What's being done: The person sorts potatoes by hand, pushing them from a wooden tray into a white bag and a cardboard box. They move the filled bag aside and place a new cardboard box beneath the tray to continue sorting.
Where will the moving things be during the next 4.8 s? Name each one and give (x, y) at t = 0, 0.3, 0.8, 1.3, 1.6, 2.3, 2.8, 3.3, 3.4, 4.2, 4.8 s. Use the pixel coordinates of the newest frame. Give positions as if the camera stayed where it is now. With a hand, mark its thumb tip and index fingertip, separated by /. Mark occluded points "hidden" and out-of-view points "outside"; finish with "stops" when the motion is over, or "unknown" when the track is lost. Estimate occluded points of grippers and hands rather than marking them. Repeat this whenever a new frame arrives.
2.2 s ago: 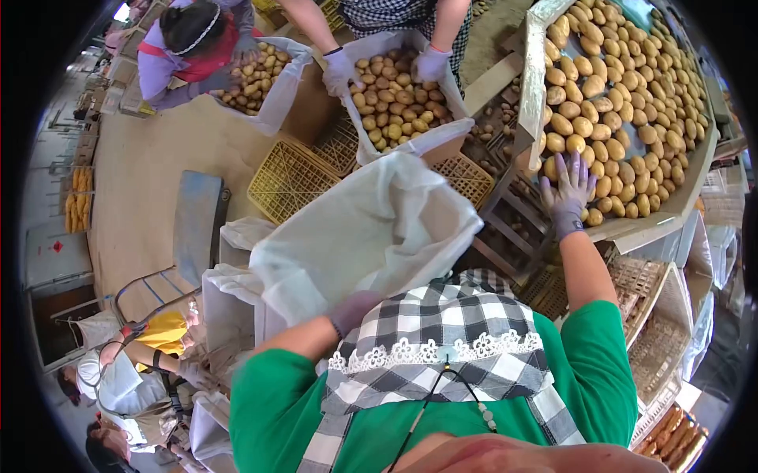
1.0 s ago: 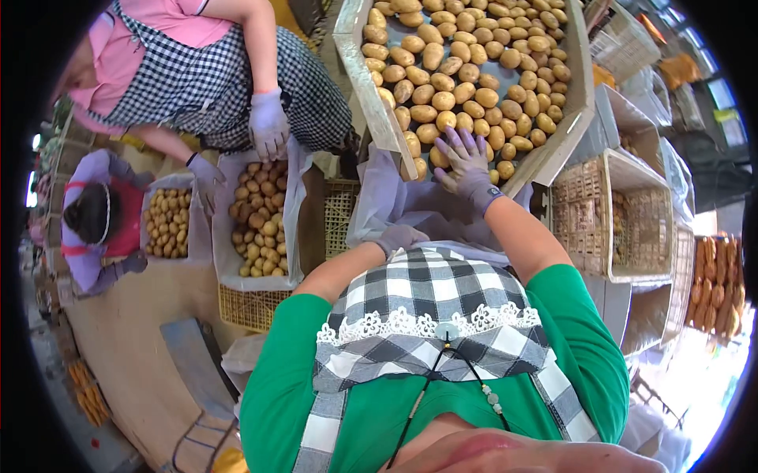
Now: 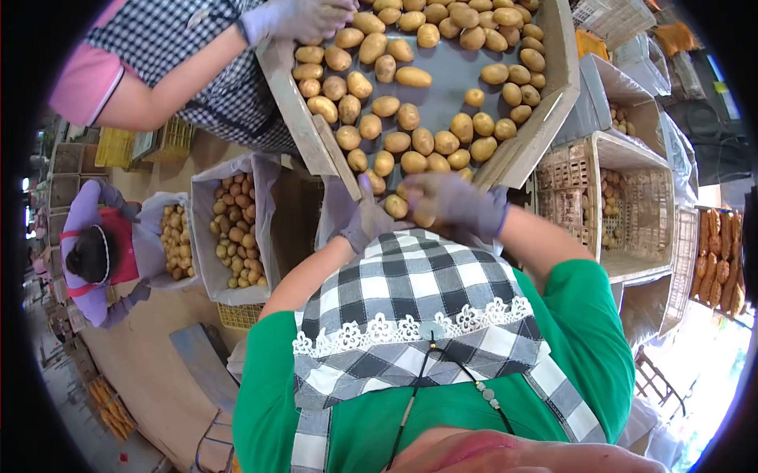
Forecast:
left hand: (360, 175)/(409, 186) (383, 182)/(395, 185) (372, 176)/(376, 185) (367, 172)/(391, 189) (361, 175)/(392, 189) (368, 179)/(388, 182) (354, 175)/(395, 187) (385, 177)/(406, 179) (365, 172)/(404, 181) (383, 171)/(409, 189) (384, 164)/(413, 180)
right hand: (410, 208)/(404, 186) (391, 183)/(377, 154) (402, 167)/(411, 135) (370, 128)/(356, 104) (441, 111)/(432, 80) (415, 188)/(405, 166) (377, 77)/(397, 44) (485, 82)/(507, 72) (433, 103)/(468, 76) (443, 149)/(450, 141) (483, 148)/(491, 143)

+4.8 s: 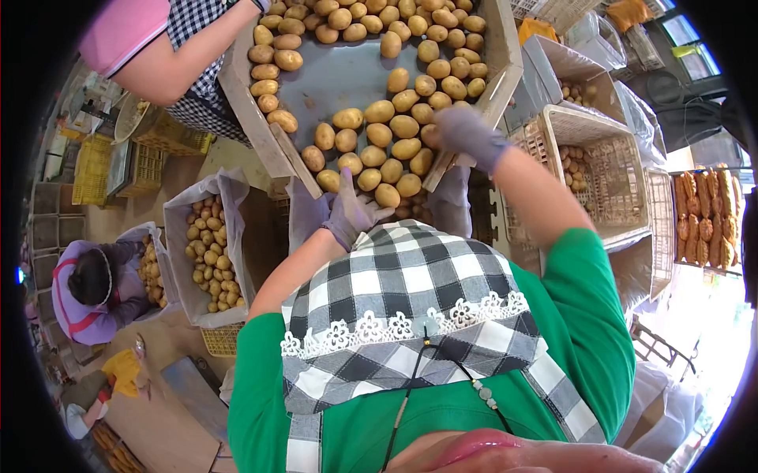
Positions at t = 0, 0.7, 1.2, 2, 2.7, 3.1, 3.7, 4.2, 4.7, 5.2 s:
yellow potato: hidden (458, 45) (485, 2) hidden hidden hidden hidden hidden hidden hidden
left hand: (341, 164)/(374, 178) (336, 172)/(361, 174) (320, 192)/(348, 191) (318, 181)/(359, 177) (321, 174)/(363, 184) (318, 175)/(348, 182) (344, 198)/(352, 188) (326, 180)/(363, 173) (322, 180)/(355, 187) (329, 173)/(366, 187)
right hand: (438, 136)/(445, 131) (449, 47)/(453, 37) (470, 31)/outside (345, 195)/(333, 165) (478, 74)/(483, 33) (349, 120)/(357, 83) (370, 199)/(350, 183) (313, 195)/(304, 158) (375, 113)/(388, 95) (426, 147)/(431, 143)

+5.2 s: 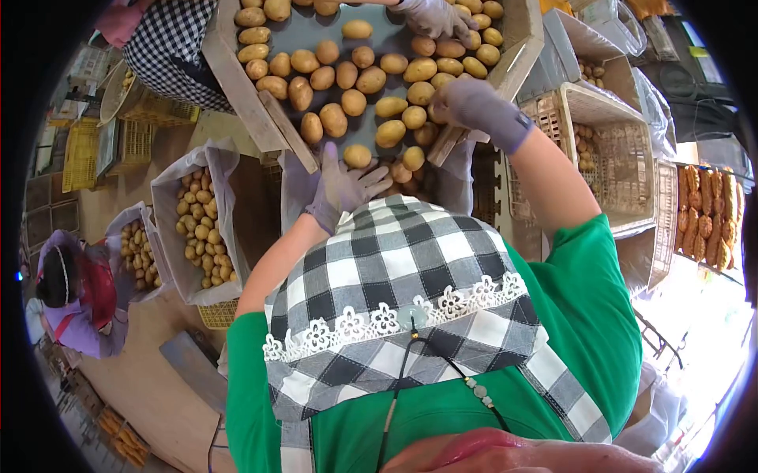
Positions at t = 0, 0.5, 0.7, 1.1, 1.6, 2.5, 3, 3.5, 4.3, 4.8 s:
left hand: (324, 142)/(364, 155) (333, 131)/(375, 143) (335, 133)/(357, 146) (328, 138)/(349, 154) (312, 150)/(347, 151) (343, 165)/(344, 160) (325, 144)/(364, 148) (332, 164)/(347, 157) (324, 132)/(366, 159) (345, 159)/(357, 154)
right hand: (432, 116)/(437, 111) (415, 157)/(412, 143) (418, 157)/(418, 139) (537, 43)/(561, 28) (352, 152)/(338, 130) (355, 160)/(331, 134) (332, 150)/(329, 116) (358, 119)/(348, 100) (425, 49)/(444, 25) (406, 113)/(413, 97)

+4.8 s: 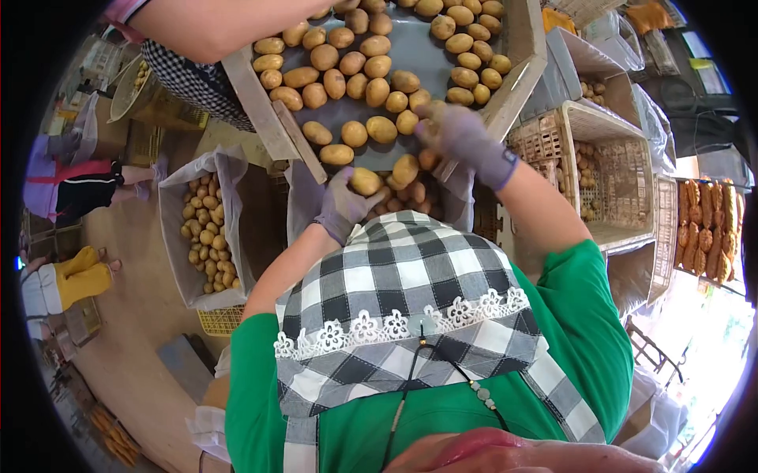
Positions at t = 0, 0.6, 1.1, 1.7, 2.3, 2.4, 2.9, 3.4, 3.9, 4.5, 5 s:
greenish blemished potato: hidden (427, 103) (427, 103) (389, 78) hidden hidden hidden hidden hidden hidden hidden
left hand: (355, 172)/(366, 167) (332, 152)/(373, 167) (331, 155)/(374, 164) (325, 170)/(363, 178) (331, 159)/(366, 175) (329, 159)/(370, 174) (330, 153)/(379, 155) (368, 188)/(368, 175) (353, 172)/(364, 171) (345, 169)/(360, 166) (330, 159)/(363, 164)
right hand: (416, 129)/(423, 114) (569, 61)/(576, 43) (442, 97)/(433, 71) (382, 90)/(387, 76) (461, 59)/(476, 48) (439, 58)/(451, 48) (541, 25)/(558, 10) (374, 153)/(358, 130) (430, 65)/(437, 48) (392, 160)/(369, 143) (330, 155)/(323, 124)

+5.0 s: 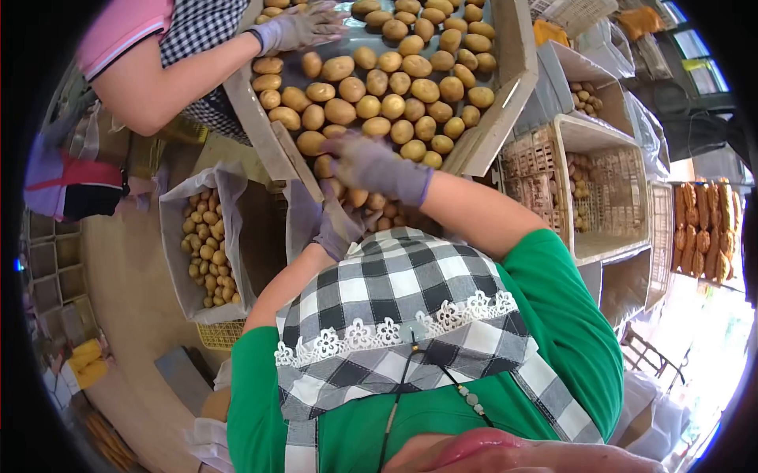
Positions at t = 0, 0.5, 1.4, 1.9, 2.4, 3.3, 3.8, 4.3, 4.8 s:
dull brown potato: hidden hidden (333, 105) (333, 105) (333, 105) (332, 142) (510, 50) hidden hidden
left hand: (326, 179)/(358, 183) (326, 179)/(370, 188) (348, 187)/(356, 183) (350, 171)/(386, 179) (343, 172)/(375, 179) (337, 179)/(356, 182) (324, 169)/(366, 183) (337, 175)/(365, 182) (330, 173)/(368, 183)
right hand: (325, 175)/(318, 144) (408, 102)/(432, 74) (474, 98)/(471, 71) (385, 142)/(381, 125) (390, 161)/(383, 141) (332, 143)/(330, 113) (486, 59)/(510, 30) (325, 164)/(307, 145) (453, 82)/(467, 61)

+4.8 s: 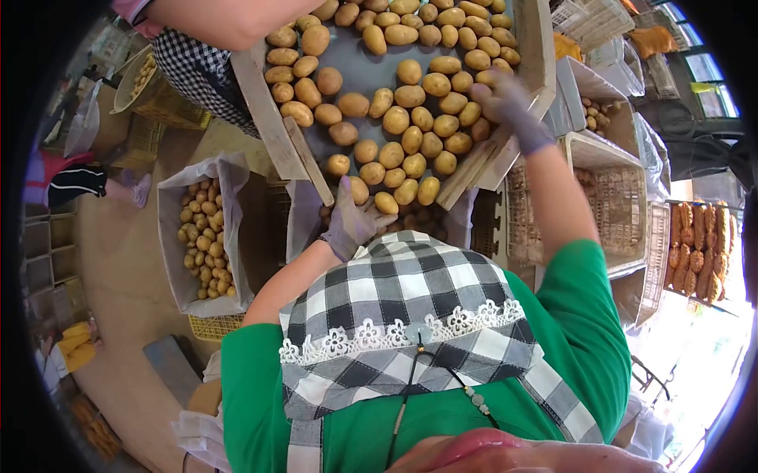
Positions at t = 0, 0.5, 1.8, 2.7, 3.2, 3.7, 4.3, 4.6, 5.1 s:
scarred oblong potato: (343, 134) (343, 134) (343, 134) (343, 134) (333, 157) (464, 130) hidden hidden hidden
left hand: (339, 175)/(376, 186) (349, 186)/(368, 185) (353, 182)/(376, 187) (339, 175)/(382, 188) (339, 175)/(378, 182) (339, 175)/(369, 184) (348, 170)/(387, 187) (352, 188)/(371, 192) (354, 164)/(387, 168)
right hand: (471, 91)/(486, 71) (448, 158)/(438, 118) (412, 118)/(424, 101) (396, 128)/(415, 107) (343, 173)/(324, 152) (470, 123)/(464, 111) (552, 143)/(547, 130) (442, 172)/(442, 163) (532, 92)/(534, 73)

